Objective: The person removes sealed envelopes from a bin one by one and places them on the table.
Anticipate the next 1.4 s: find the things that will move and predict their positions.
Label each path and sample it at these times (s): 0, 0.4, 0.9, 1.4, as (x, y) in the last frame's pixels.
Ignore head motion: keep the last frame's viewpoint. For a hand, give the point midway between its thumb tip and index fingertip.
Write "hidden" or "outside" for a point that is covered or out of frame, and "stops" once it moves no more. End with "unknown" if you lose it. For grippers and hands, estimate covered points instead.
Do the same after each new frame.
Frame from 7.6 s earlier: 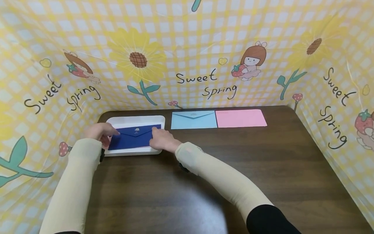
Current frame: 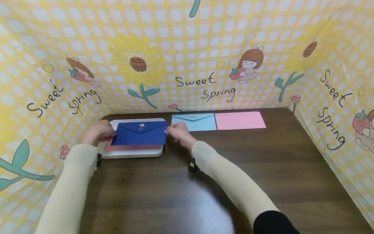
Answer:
dark blue envelope: (140, 133) (142, 133) (146, 134) (149, 134)
right hand: (160, 131) (162, 132) (166, 132) (169, 133)

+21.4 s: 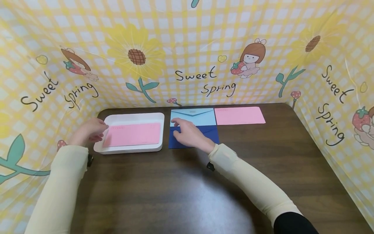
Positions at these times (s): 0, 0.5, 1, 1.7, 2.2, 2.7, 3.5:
right hand: (167, 126) (153, 126) (145, 130) (144, 134) (144, 137) (146, 136) (148, 131)

